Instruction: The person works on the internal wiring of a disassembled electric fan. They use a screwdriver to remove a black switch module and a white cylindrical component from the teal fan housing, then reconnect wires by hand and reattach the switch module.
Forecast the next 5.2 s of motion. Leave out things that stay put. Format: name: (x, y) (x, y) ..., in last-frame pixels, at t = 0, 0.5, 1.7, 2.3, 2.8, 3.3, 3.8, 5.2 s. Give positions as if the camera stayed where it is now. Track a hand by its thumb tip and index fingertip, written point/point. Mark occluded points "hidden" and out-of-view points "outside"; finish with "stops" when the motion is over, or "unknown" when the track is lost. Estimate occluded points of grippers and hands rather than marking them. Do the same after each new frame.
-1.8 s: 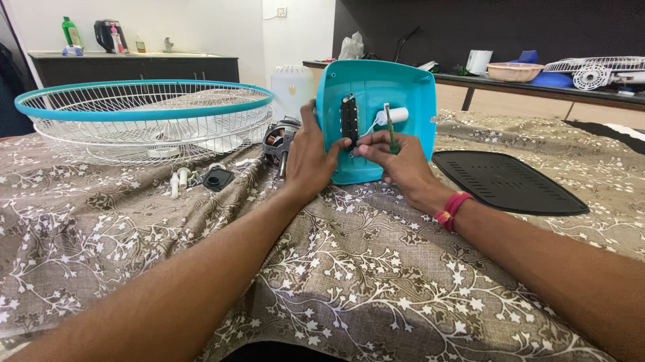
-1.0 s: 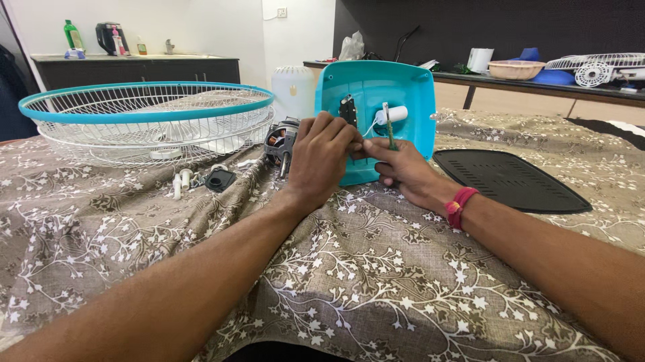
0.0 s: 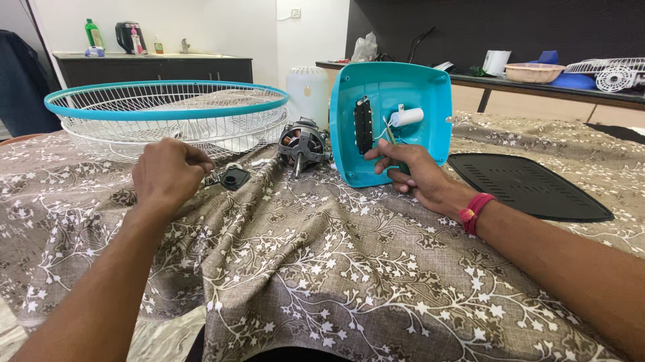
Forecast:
green-handled screwdriver: (392, 140) (416, 129) (420, 132) (380, 147) (378, 145) (384, 144) (381, 135) (389, 126)
black push-button switch module: (364, 125) (364, 125) (364, 125) (364, 124) (361, 126) (358, 128) (359, 131) (372, 136)
left hand: (207, 166)/(208, 164) (299, 135)/(300, 136) (329, 151)/(328, 108) (357, 156)/(364, 131) (362, 157)/(365, 131) (356, 158)/(356, 121) (354, 159)/(342, 107) (356, 141)/(335, 120)
right hand: (384, 142)/(371, 160) (399, 142)/(394, 145) (407, 141)/(410, 142) (370, 153)/(373, 138) (366, 149)/(375, 141) (374, 148)/(383, 150) (366, 148)/(374, 124) (378, 135)/(376, 140)

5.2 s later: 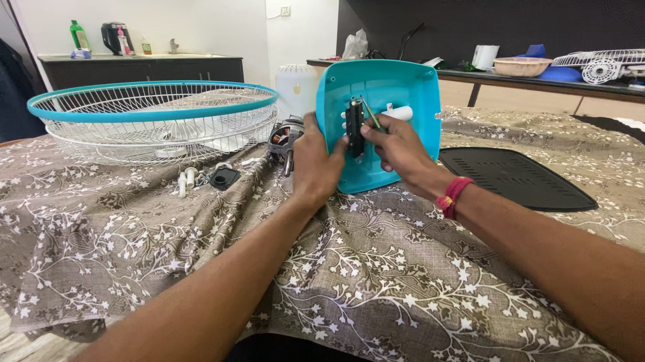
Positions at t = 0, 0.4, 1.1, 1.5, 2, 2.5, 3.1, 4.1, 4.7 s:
teal plastic fan base housing: (379, 124) (382, 125) (386, 126) (385, 127) (389, 129) (391, 129) (391, 131) (385, 131) (386, 126)
green-handled screwdriver: (374, 119) (371, 118) (374, 111) (372, 113) (379, 111) (381, 111) (378, 105) (365, 106) (357, 121)
black push-button switch module: (355, 128) (350, 129) (353, 132) (353, 132) (354, 136) (353, 138) (352, 138) (350, 141) (346, 140)
left hand: (342, 135)/(320, 114) (341, 143)/(342, 128) (342, 120)/(347, 123) (341, 118)/(350, 124) (342, 121)/(348, 122) (338, 115)/(351, 124) (329, 110)/(346, 116) (335, 108)/(358, 118) (333, 118)/(343, 121)
right hand: (363, 128)/(362, 133) (353, 131)/(363, 132) (355, 134)/(362, 129) (349, 138)/(357, 123) (347, 144)/(357, 124) (347, 148)/(355, 123) (349, 146)/(358, 116) (342, 141)/(351, 120) (340, 148)/(348, 123)

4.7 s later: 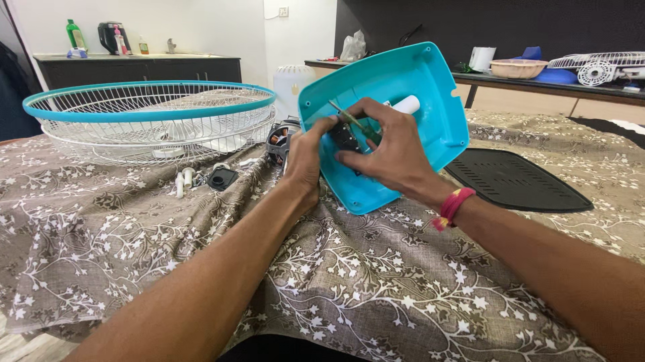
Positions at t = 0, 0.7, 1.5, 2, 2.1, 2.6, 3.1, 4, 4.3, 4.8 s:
teal plastic fan base housing: (385, 127) (393, 132) (399, 131) (396, 132) (396, 132) (396, 132) (396, 132) (388, 133) (388, 132) (382, 130)
green-handled screwdriver: (356, 122) (364, 120) (390, 79) (386, 82) (381, 82) (369, 91) (396, 78) (430, 112) (441, 106) (449, 128)
black push-button switch module: (345, 141) (358, 146) (382, 118) (350, 123) (340, 124) (204, 147) (217, 174) (191, 183) stops
white cylindrical capacitor with wires: (405, 107) (405, 107) (405, 107) (405, 107) (405, 107) (405, 107) (410, 117) (415, 127) (408, 126) (408, 126)
left hand: (332, 118)/(342, 121) (332, 104)/(354, 121) (339, 107)/(351, 118) (345, 114)/(309, 95) (360, 132)/(323, 99) (200, 160)/(195, 125) (215, 180)/(218, 153) (400, 149)/(393, 125) (392, 141)/(381, 140) (385, 135)/(377, 140)
right hand: (339, 149)/(347, 124) (351, 137)/(363, 119) (389, 88)/(367, 94) (363, 104)/(367, 105) (362, 107)/(363, 106) (360, 102)/(355, 118) (396, 73)/(387, 101) (414, 143)/(410, 117) (439, 127)/(432, 108) (440, 125)/(442, 122)

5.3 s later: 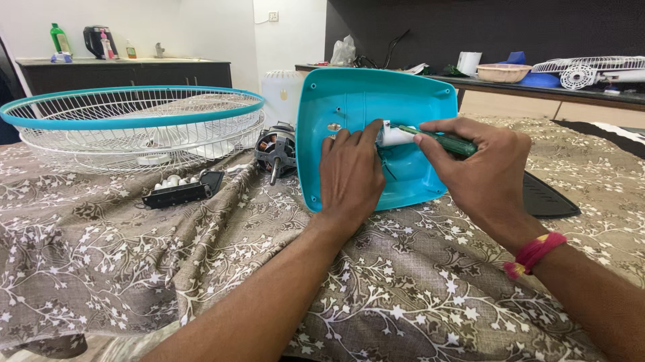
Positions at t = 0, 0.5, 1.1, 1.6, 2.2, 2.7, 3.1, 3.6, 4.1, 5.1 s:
green-handled screwdriver: (435, 138) (434, 136) (428, 122) (428, 127) (431, 126) (432, 128) (435, 126) (427, 129) (428, 133) (422, 126)
left hand: (373, 151)/(378, 121) (386, 146)/(383, 123) (379, 146)/(384, 124) (379, 147)/(384, 123) (390, 148)/(380, 124) (387, 152)/(386, 115) (383, 147)/(389, 120) (375, 158)/(390, 122) (392, 157)/(391, 119) (391, 157)/(387, 117)
right hand: (421, 137)/(425, 126) (414, 127)/(430, 116) (413, 116)/(430, 119) (406, 119)/(433, 125) (412, 118)/(430, 124) (415, 117)/(434, 125) (413, 117)/(435, 123) (414, 128)/(428, 128) (417, 128)/(434, 119) (408, 128)/(418, 120)

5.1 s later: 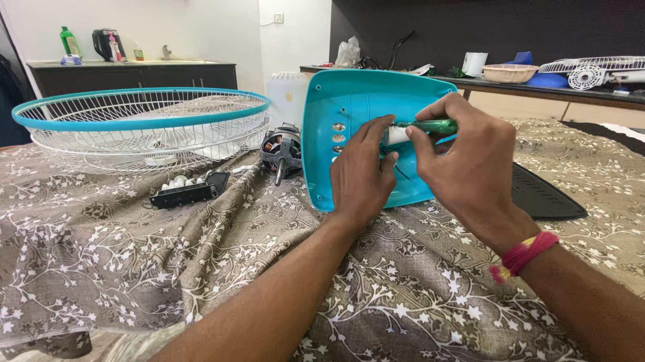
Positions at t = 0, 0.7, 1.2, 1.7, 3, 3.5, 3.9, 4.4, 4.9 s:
green-handled screwdriver: (425, 126) (433, 128) (435, 120) (427, 120) (420, 113) (419, 121) (428, 117) (429, 121) (435, 127)
white cylindrical capacitor with wires: (398, 135) (398, 135) (398, 135) (398, 135) (385, 138) (387, 142) (388, 142) (392, 141) (387, 127)
left hand: (394, 157)/(390, 117) (392, 155)/(387, 117) (373, 147)/(387, 114) (376, 146)/(379, 127) (381, 147)/(379, 129) (372, 146)/(377, 128) (370, 145)/(375, 128) (377, 141)/(377, 129) (380, 129)/(377, 103)
right hand: (411, 128)/(421, 120) (411, 122)/(432, 119) (411, 118)/(441, 99) (421, 131)/(419, 116) (392, 122)/(395, 120) (393, 134)/(393, 126) (388, 128)/(396, 118) (398, 121)/(403, 120) (393, 110)/(392, 114)

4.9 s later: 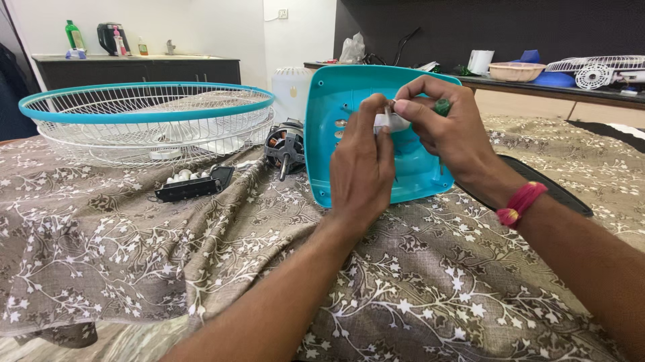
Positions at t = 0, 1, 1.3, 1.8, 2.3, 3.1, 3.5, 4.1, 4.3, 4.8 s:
green-handled screwdriver: (441, 123) hidden hidden (434, 147) (429, 152) (406, 162) (405, 166) (408, 162) (413, 158) (428, 161)
white cylindrical capacitor with wires: (392, 122) (393, 211) (387, 172) (403, 220) (403, 220) (403, 220) (403, 220) (403, 220) (403, 220) (393, 218)
left hand: (385, 124)/(382, 98) (396, 175)/(392, 149) (393, 171)/(387, 143) (380, 154)/(377, 140) (373, 150)/(365, 150) (214, 170)/(223, 166) (223, 160)/(229, 155) (366, 170)/(359, 165) (383, 184)/(369, 181) (378, 172)/(376, 171)
right hand: (399, 105)/(398, 109) (412, 134)/(406, 141) (408, 140)/(400, 155) (386, 141)/(383, 154) (381, 144)/(374, 162) (384, 193)/(379, 182) (396, 196)/(382, 181) (388, 189)/(385, 179) (387, 183)/(383, 176) (391, 162)/(390, 168)

